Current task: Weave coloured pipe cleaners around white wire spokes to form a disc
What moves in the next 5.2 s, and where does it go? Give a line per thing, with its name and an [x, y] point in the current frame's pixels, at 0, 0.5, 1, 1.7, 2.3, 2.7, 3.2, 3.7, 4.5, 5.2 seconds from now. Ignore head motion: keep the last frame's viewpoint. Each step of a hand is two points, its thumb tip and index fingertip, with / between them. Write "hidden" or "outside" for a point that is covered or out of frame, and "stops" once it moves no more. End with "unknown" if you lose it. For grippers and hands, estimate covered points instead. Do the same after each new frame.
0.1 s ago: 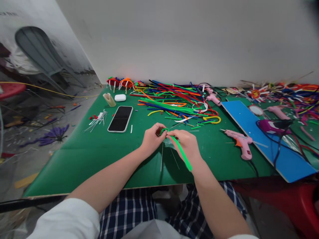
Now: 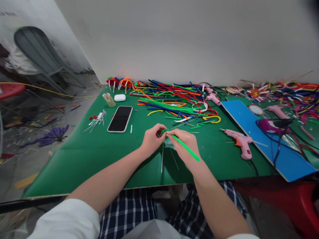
white wire spoke frame with woven centre: [164, 133] [170, 141] [173, 150] [169, 142] [168, 136] [166, 133] [165, 131] [165, 130] [165, 131] [171, 134]
green pipe cleaner: [183, 145] [199, 134] [193, 128] [189, 123] [194, 126] [197, 137] [195, 138] [194, 137] [195, 140] [202, 134]
left hand: [167, 133]/[166, 130] [172, 141]/[172, 140] [176, 149]/[175, 146] [171, 139]/[172, 138] [170, 133]/[169, 134] [168, 130]/[168, 130] [167, 128]/[166, 128] [167, 128]/[165, 128] [167, 128]/[167, 128] [169, 132]/[172, 130]
right hand: [170, 135]/[166, 135] [191, 136]/[189, 137] [194, 127]/[194, 132] [184, 126]/[183, 125] [173, 132]/[171, 131] [172, 131]/[171, 130] [171, 131]/[169, 131] [170, 129]/[170, 131] [171, 130]/[169, 131] [176, 129]/[175, 129]

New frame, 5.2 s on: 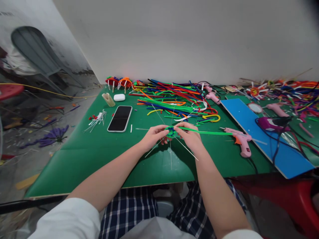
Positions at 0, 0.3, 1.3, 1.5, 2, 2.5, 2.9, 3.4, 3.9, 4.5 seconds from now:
white wire spoke frame with woven centre: [170, 133] [168, 135] [169, 135] [167, 133] [165, 130] [162, 127] [164, 129] [165, 132] [165, 132] [167, 136]
green pipe cleaner: [202, 132] [200, 131] [197, 120] [195, 142] [181, 151] [189, 130] [189, 137] [189, 142] [190, 139] [190, 124]
left hand: [169, 131]/[172, 129] [170, 132]/[170, 132] [170, 131]/[169, 129] [169, 130]/[168, 128] [168, 129]/[167, 127] [164, 126]/[163, 125] [166, 129]/[165, 128] [167, 131]/[165, 131] [167, 131]/[166, 131] [170, 135]/[168, 136]
right hand: [176, 127]/[175, 128] [173, 129]/[173, 131] [174, 130]/[173, 131] [175, 130]/[171, 130] [174, 132]/[168, 129] [186, 131]/[182, 126] [180, 137]/[174, 132] [175, 135]/[168, 132] [172, 136]/[168, 135] [177, 133]/[173, 132]

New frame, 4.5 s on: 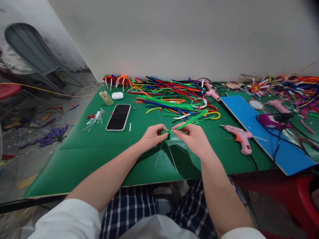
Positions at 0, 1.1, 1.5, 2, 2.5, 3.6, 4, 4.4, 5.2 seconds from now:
white wire spoke frame with woven centre: [166, 134] [169, 150] [167, 146] [163, 139] [163, 136] [166, 132] [165, 131] stops
green pipe cleaner: [189, 121] [182, 130] [178, 121] [174, 120] [184, 132] [172, 131] [170, 130] [169, 129] [168, 128]
left hand: [169, 134]/[167, 134] [174, 151]/[171, 150] [171, 143]/[168, 143] [167, 138]/[167, 137] [167, 134]/[166, 134] [168, 129]/[165, 130] [167, 128]/[165, 128] [167, 128]/[165, 127] [170, 129]/[169, 126]
right hand: [176, 131]/[172, 130] [183, 125]/[186, 129] [186, 119]/[187, 114] [171, 134]/[165, 132] [171, 131]/[167, 131] [171, 128]/[169, 130] [170, 130]/[168, 128] [170, 129]/[168, 128] [171, 129]/[171, 130]

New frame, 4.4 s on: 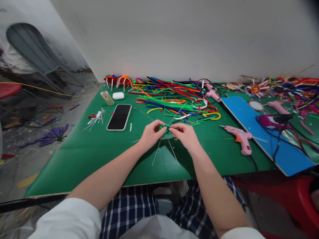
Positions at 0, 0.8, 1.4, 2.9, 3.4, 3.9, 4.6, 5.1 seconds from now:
white wire spoke frame with woven centre: [165, 129] [165, 130] [165, 129] [165, 132] [167, 136] [168, 140] [166, 134] [164, 130]
green pipe cleaner: [169, 129] [169, 128] [169, 128] [169, 132] [184, 132] [176, 135] [178, 132] [184, 150]
left hand: [168, 128]/[166, 128] [171, 130]/[170, 127] [169, 129]/[168, 127] [168, 133]/[168, 130] [172, 137]/[171, 136] [172, 141]/[172, 138] [169, 133]/[168, 130] [169, 130]/[166, 126]
right hand: [170, 129]/[169, 128] [171, 129]/[171, 131] [171, 130]/[170, 130] [173, 132]/[172, 134] [188, 133]/[186, 134] [180, 134]/[177, 136] [173, 132]/[171, 132] [172, 130]/[171, 132]

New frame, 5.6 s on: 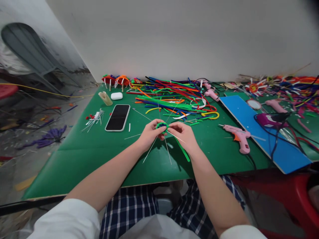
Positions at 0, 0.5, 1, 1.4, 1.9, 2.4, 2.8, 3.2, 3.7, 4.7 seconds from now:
white wire spoke frame with woven centre: [162, 127] [163, 128] [160, 126] [161, 127] [165, 127] [165, 129] [167, 130] [178, 121] [178, 122] [170, 124]
green pipe cleaner: [181, 146] [178, 148] [172, 145] [173, 146] [178, 143] [181, 142] [184, 141] [187, 134] [189, 136] [183, 135]
left hand: [167, 127]/[165, 124] [167, 128]/[165, 125] [164, 124]/[162, 122] [165, 125]/[163, 122] [169, 130]/[168, 123] [167, 135]/[169, 123] [162, 136]/[164, 123] [110, 120]/[110, 112] [119, 122]/[119, 119] [113, 131]/[111, 123]
right hand: [169, 129]/[168, 128] [171, 128]/[168, 130] [167, 130]/[165, 125] [167, 130]/[165, 126] [171, 126]/[169, 124] [170, 128]/[170, 128] [173, 128]/[173, 129] [176, 126]/[178, 125] [175, 126]/[176, 125] [169, 128]/[170, 131]

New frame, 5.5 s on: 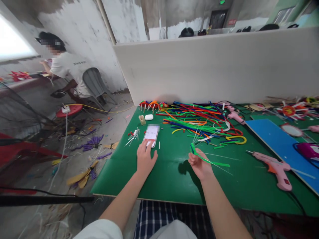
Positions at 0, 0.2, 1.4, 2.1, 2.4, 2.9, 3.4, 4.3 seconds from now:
white wire spoke frame with woven centre: [193, 147] [191, 141] [181, 149] [180, 146] [180, 145] [180, 144] [181, 146] [182, 148]
green pipe cleaner: [211, 162] [211, 154] [194, 151] [190, 140] [190, 138] [192, 137] [196, 142] [196, 143]
left hand: [155, 151]/[154, 142] [173, 145]/[173, 136] [184, 146]/[182, 145] [181, 142]/[179, 141] [181, 142]/[179, 141] [181, 141]/[179, 140] [183, 144]/[182, 141] [184, 145]/[180, 144]
right hand: [196, 151]/[197, 154] [196, 141]/[196, 143] [185, 145]/[184, 146] [186, 144]/[182, 141] [188, 140]/[184, 142] [193, 137]/[186, 138] [185, 143]/[182, 142] [185, 144]/[183, 143]

